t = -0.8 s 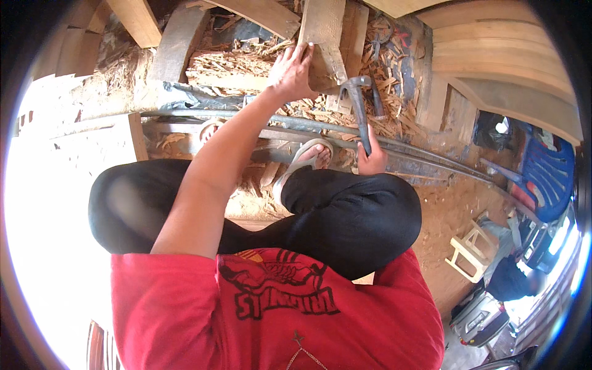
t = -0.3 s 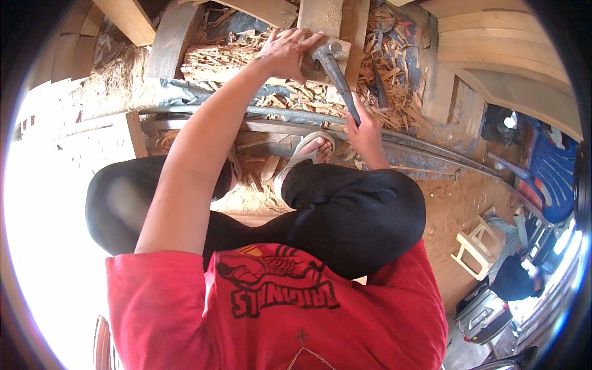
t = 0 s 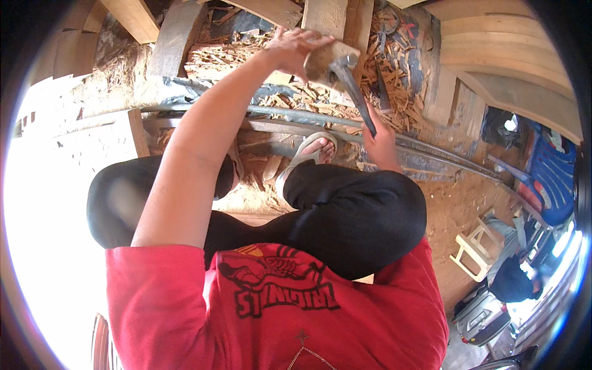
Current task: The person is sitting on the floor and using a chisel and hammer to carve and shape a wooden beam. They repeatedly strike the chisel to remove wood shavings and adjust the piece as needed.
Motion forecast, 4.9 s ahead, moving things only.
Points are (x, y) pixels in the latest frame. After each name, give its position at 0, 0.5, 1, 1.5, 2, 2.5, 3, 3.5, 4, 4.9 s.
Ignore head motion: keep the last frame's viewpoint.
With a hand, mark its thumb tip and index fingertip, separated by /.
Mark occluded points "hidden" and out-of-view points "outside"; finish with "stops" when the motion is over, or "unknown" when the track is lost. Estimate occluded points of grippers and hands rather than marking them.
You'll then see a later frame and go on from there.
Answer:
claw hammer: (352, 89) (353, 85) (376, 127) (368, 132) (366, 109) (367, 98) (385, 111) (359, 132) (357, 119) (359, 128)
square wooden beam: (328, 64) (333, 69) (338, 69) (339, 69) (338, 67) (336, 65) (337, 66) (332, 64) stops
left hand: (299, 80)/(334, 38) (307, 82)/(341, 42) (313, 84)/(342, 48) (320, 95)/(330, 74) (325, 87)/(335, 42) (327, 90)/(324, 38) (311, 81)/(339, 38) (310, 53)/(295, 33) outside outside
right hand: (363, 125)/(368, 100) (355, 120)/(365, 98) (368, 162)/(379, 145) (351, 161)/(354, 154) (360, 142)/(366, 133) (364, 133)/(371, 123) (373, 139)/(380, 132) (340, 174)/(349, 167) (329, 179)/(340, 169) (378, 128)/(393, 117)

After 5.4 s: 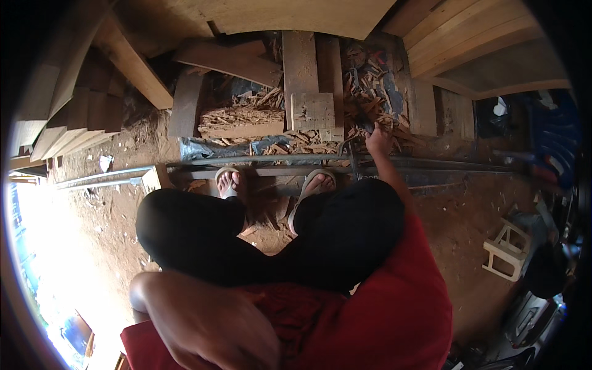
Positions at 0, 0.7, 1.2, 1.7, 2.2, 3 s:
claw hammer: (352, 160) (352, 160) (352, 160) hidden hidden (367, 155)
wooden-handled chisel: (363, 120) (315, 124) (311, 124) (315, 118) (324, 140) (313, 127)
left hand: outside (290, 80)/(295, 73) (271, 80)/(278, 73) (308, 146)/(324, 115) (322, 145)/(324, 135) (331, 123)/(326, 118)
right hand: (368, 133)/(380, 124) (331, 144)/(330, 122) (326, 150)/(329, 130) (319, 124)/(330, 118) (342, 135)/(334, 137) (358, 178)/(365, 180)

